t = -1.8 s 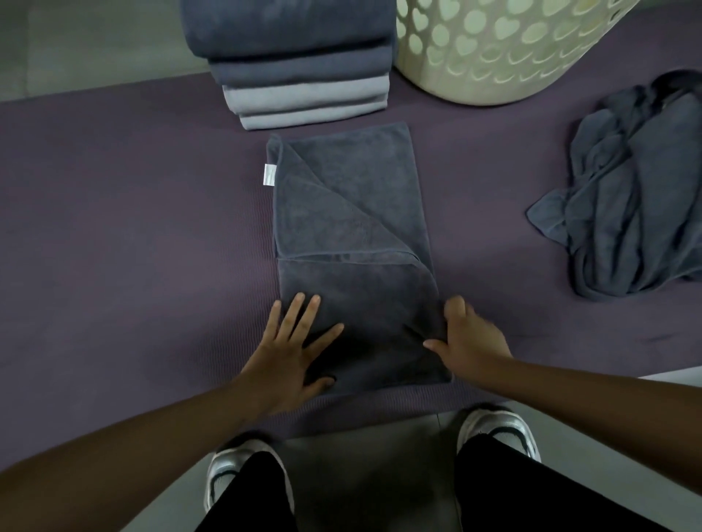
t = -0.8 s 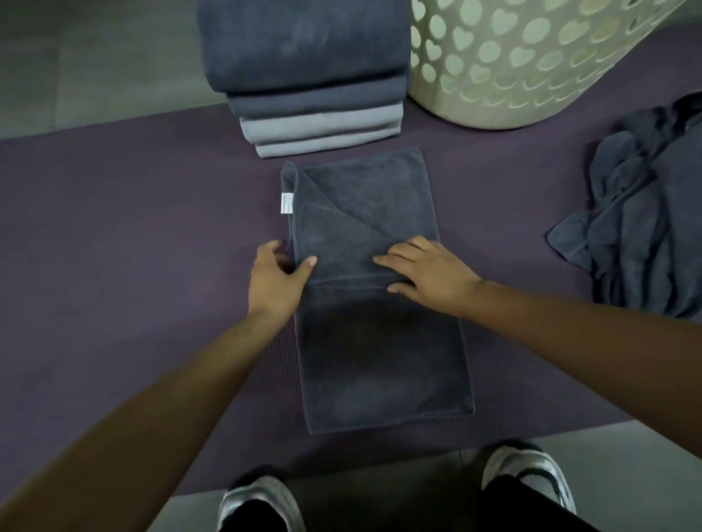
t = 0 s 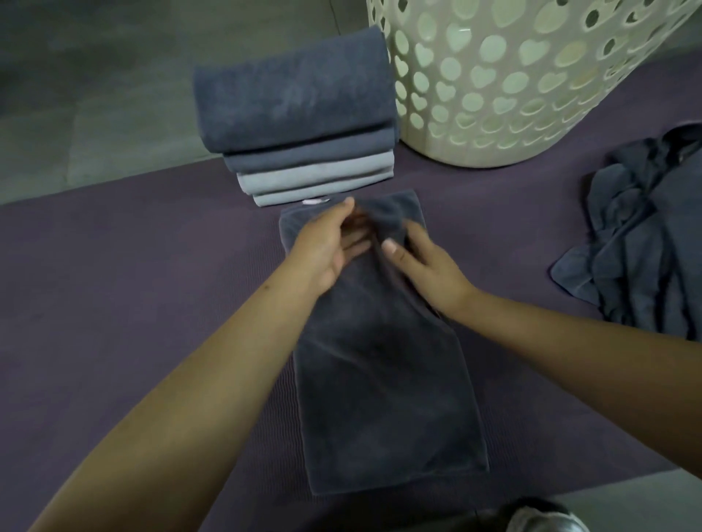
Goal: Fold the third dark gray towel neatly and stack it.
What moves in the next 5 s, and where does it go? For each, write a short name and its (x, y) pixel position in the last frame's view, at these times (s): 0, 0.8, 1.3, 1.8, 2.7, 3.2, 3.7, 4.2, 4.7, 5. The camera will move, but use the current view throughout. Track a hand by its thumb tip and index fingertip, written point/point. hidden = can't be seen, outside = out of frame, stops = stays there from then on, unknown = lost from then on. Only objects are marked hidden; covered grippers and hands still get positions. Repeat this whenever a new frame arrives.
small dark gray towel: (382, 340) (382, 337) (380, 334) (374, 330) (367, 319) (362, 269) (361, 252) (359, 251) (367, 285) (379, 334)
left hand: (355, 202)/(368, 206) (327, 232)/(299, 207) (325, 241)/(303, 213) (332, 411)/(300, 354) (304, 399)/(306, 381) (273, 217)/(284, 239) (284, 205)/(286, 219) (300, 257)/(291, 267) (303, 315)/(296, 330) (315, 378)/(305, 391)
right hand: (382, 243)/(382, 226) (415, 218)/(420, 191) (377, 244)/(394, 202) (436, 373)/(442, 316) (462, 376)/(450, 351) (405, 204)/(410, 217) (411, 182)/(421, 194) (412, 228)/(431, 227) (433, 282)/(449, 289) (452, 346)/(473, 353)

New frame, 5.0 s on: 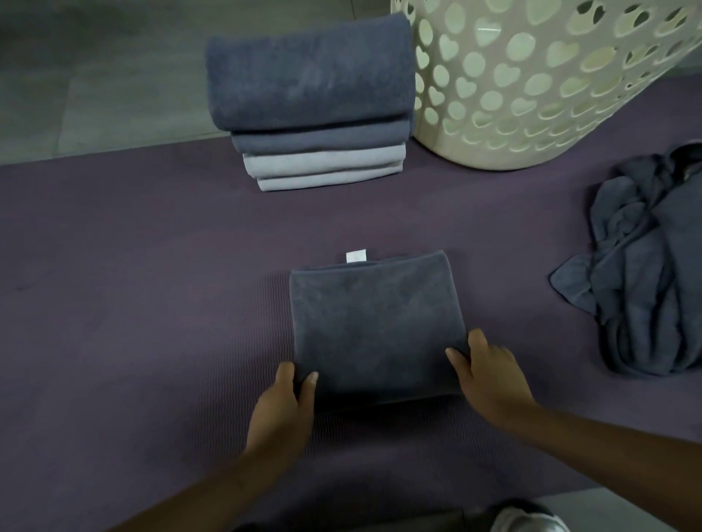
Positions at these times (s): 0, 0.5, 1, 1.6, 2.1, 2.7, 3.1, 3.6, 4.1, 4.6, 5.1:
small dark gray towel: (378, 329) (377, 330) (378, 329) (379, 329) (376, 327) (375, 330) (376, 330) (375, 322) (374, 309) (375, 303) (374, 294)
left hand: (310, 369)/(299, 382) (313, 366)/(298, 370) (384, 362)/(374, 314) (366, 314)/(348, 270) (369, 382)/(376, 337) (370, 412)/(379, 365) (370, 414)/(379, 365) (380, 381)/(381, 351) (363, 354)/(360, 335) (323, 315)/(334, 303) (310, 270)/(291, 277)
right hand: (450, 345)/(471, 354) (444, 339)/(462, 345) (391, 349)/(388, 306) (393, 304)/(400, 260) (407, 364)/(391, 343) (403, 381)/(398, 374) (413, 401)/(407, 379) (409, 363)/(408, 354) (408, 333)/(419, 325) (434, 321)/(425, 300) (429, 265)/(440, 276)

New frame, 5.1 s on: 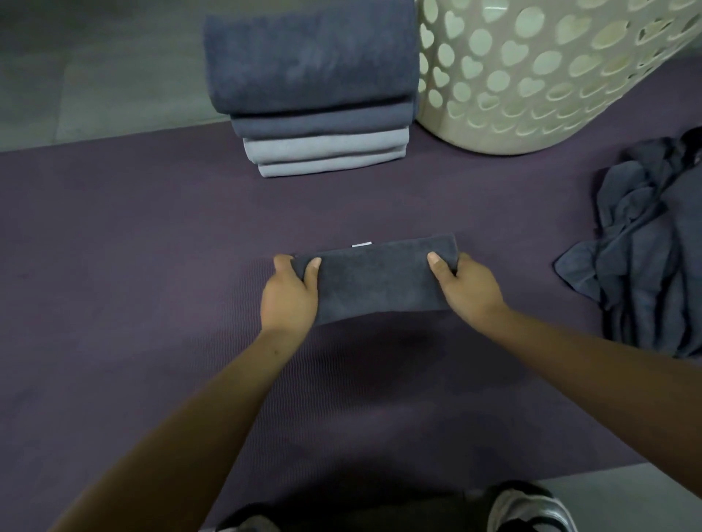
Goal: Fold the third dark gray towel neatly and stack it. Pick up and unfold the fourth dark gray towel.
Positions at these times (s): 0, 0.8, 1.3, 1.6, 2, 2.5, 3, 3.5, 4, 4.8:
small dark gray towel: (376, 280) (381, 279) (380, 282) (366, 274) (218, 237) (200, 162) (209, 164) (174, 156) stops
large dark gray towel: (656, 247) (656, 247) (656, 247) (656, 247) (656, 247) (656, 247) (656, 247) (656, 247) (656, 247) outside
left hand: (311, 257)/(293, 264) (392, 281)/(384, 243) (326, 272)/(283, 255) (306, 250)/(293, 263) (98, 207)/(104, 215) (84, 150)/(79, 142) (167, 165)/(156, 138) (317, 238)/(318, 218) (602, 256)/(596, 240) (526, 178)/(574, 214)
right hand: (432, 251)/(443, 262) (416, 262)/(417, 229) (424, 262)/(455, 241) (403, 251)/(417, 259) (229, 197)/(257, 204) (199, 131)/(235, 108) (187, 151)/(191, 116) (341, 231)/(334, 201) (619, 277)/(620, 263) (583, 200)/(563, 177)

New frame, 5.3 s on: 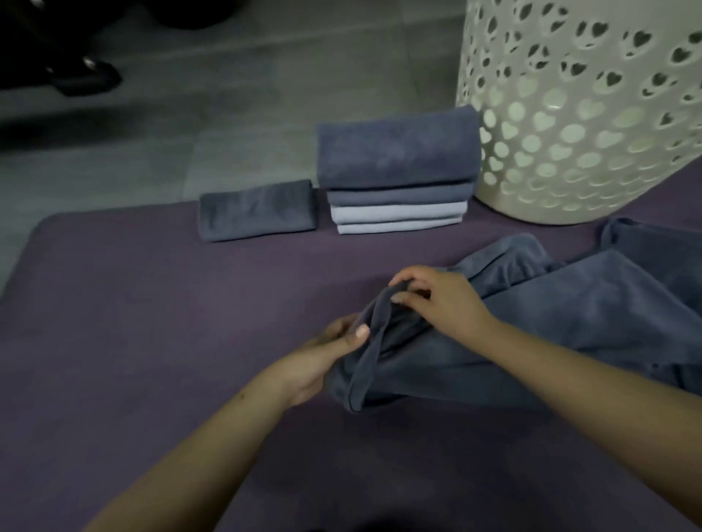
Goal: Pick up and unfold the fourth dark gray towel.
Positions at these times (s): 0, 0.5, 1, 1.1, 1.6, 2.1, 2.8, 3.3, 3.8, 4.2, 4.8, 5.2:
large dark gray towel: (521, 324) (517, 350) (505, 369) (498, 377) (469, 366) (438, 373) (431, 378) (397, 365) (394, 368) (371, 377) (349, 369) (359, 365)
left hand: (371, 317)/(377, 318) (331, 312)/(350, 316) (348, 341)/(340, 297) (372, 344)/(371, 320) (323, 352)/(318, 345) (316, 275)/(330, 278) (393, 383)/(379, 310) (350, 339)/(322, 320) (382, 302)/(386, 299) (370, 297)/(373, 278) (339, 326)/(352, 326) (338, 346)/(334, 340)
right hand: (392, 292)/(389, 282) (395, 304)/(405, 306) (377, 299)/(384, 299) (354, 315)/(365, 311) (422, 302)/(425, 288) (377, 319)/(368, 283) (425, 338)/(452, 339) (461, 316)/(481, 303) (436, 272)/(439, 280) (373, 258)/(391, 247) (398, 256)/(390, 258) (428, 236)/(437, 238)

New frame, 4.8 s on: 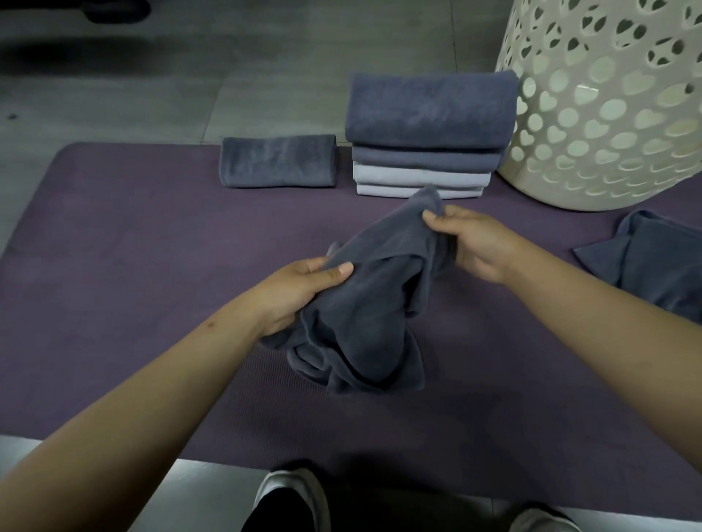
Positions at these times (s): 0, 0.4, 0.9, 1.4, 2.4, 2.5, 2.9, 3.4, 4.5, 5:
large dark gray towel: (362, 307) (370, 306) (364, 296) (373, 294) (347, 283) (342, 282) (336, 281) (415, 301) (439, 319) (442, 290)
left hand: (355, 269)/(366, 274) (353, 285)/(347, 286) (381, 231)/(366, 194) (379, 201)/(404, 208) (329, 132)/(324, 163) (281, 125)/(288, 156) (186, 168)/(202, 194) (236, 185)/(245, 212) (386, 198)/(395, 222) (384, 313)/(388, 308)
right hand: (419, 213)/(411, 214) (450, 198)/(459, 201) (392, 174)/(399, 182) (413, 153)/(417, 164) (357, 237)/(370, 247) (366, 231)/(372, 254) (414, 211)/(467, 224) (562, 237)/(592, 273) (393, 210)/(406, 216) (515, 85)/(503, 110)

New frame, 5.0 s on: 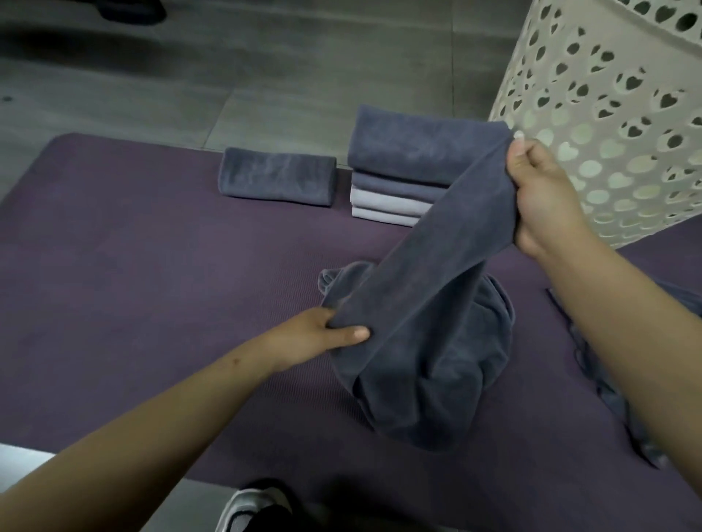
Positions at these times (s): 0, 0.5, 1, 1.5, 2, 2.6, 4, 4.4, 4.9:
large dark gray towel: (428, 318) (342, 316) (293, 330) (306, 336) (281, 336) (269, 349) (261, 333) (302, 344) (360, 333)
left hand: (371, 335)/(375, 331) (221, 417)/(231, 394) (127, 391)/(128, 396) (158, 379)/(169, 392) (58, 386)/(63, 395) (65, 408)/(47, 409) (382, 318)/(383, 277) (386, 294)/(374, 287) (349, 232)/(339, 242)
right hand: (507, 139)/(495, 159) (337, 148)/(336, 162) (262, 179)/(266, 195) (271, 221)/(277, 216) (268, 195)/(269, 201) (204, 253)/(196, 223) (401, 334)/(408, 327) (417, 374)/(420, 368) (490, 335)/(482, 343)

